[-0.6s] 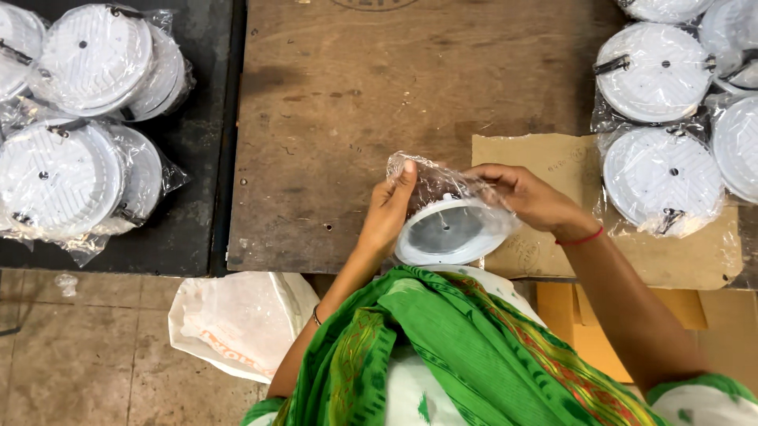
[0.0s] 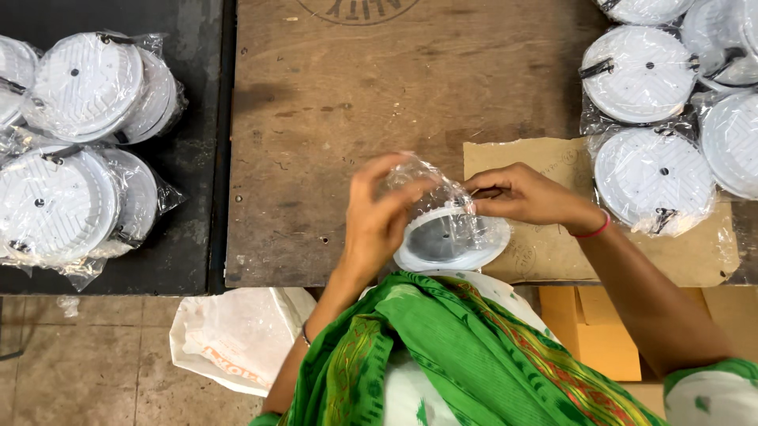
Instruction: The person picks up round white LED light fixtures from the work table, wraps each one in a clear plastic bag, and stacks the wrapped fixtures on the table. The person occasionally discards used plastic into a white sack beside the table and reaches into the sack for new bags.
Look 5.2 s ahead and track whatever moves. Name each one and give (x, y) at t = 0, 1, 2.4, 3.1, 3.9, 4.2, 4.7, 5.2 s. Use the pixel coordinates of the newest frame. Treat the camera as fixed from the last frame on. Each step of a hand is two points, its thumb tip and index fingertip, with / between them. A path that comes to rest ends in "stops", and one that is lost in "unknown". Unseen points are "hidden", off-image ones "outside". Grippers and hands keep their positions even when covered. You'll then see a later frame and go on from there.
round white LED light fixture: (451, 238) (458, 241) (486, 238) (465, 242) (470, 238) (478, 237) (460, 249) (518, 150)
clear plastic bag: (441, 204) (460, 220) (493, 225) (467, 228) (470, 229) (476, 230) (459, 244) (516, 142)
left hand: (415, 194)/(426, 176) (466, 217)/(462, 205) (491, 259)/(480, 209) (460, 209)/(457, 188) (455, 239)/(446, 217) (432, 223)/(428, 209) (419, 209)/(419, 193) (426, 175)/(405, 141)
right hand: (472, 212)/(458, 198) (474, 228)/(451, 207) (477, 219)/(457, 204) (468, 218)/(457, 208) (464, 214)/(454, 204) (454, 225)/(436, 203) (442, 222)/(438, 199) (535, 170)/(546, 161)

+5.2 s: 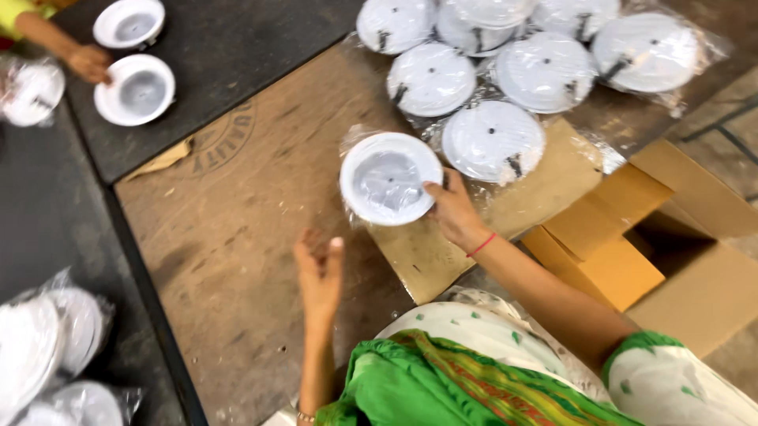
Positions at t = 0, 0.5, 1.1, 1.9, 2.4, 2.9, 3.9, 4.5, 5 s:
round white LED light fixture: (391, 179) (397, 167) (396, 160) stops
clear plastic bag: (386, 174) (394, 164) (393, 158) stops
round white LED light fixture: (135, 90) (135, 90) (135, 90) (159, 98) (244, 216) (290, 247) stops
clear plastic bag: hidden hidden hidden hidden hidden hidden hidden outside (342, 376)
left hand: (335, 241)/(307, 225) (398, 206)/(383, 193) (312, 259)/(287, 261) (247, 293)/(202, 315) (249, 305)/(211, 320) (272, 333)/(240, 346) (307, 382)/(306, 379) outside (410, 403)/(403, 393)
right hand: (426, 180)/(432, 167) (439, 191)/(439, 169) (387, 265)/(380, 270) (203, 124)/(192, 121) (292, 236)/(276, 230) (326, 322)/(311, 318) (369, 247)/(354, 242) (309, 363)/(272, 350) (370, 382)/(352, 387)

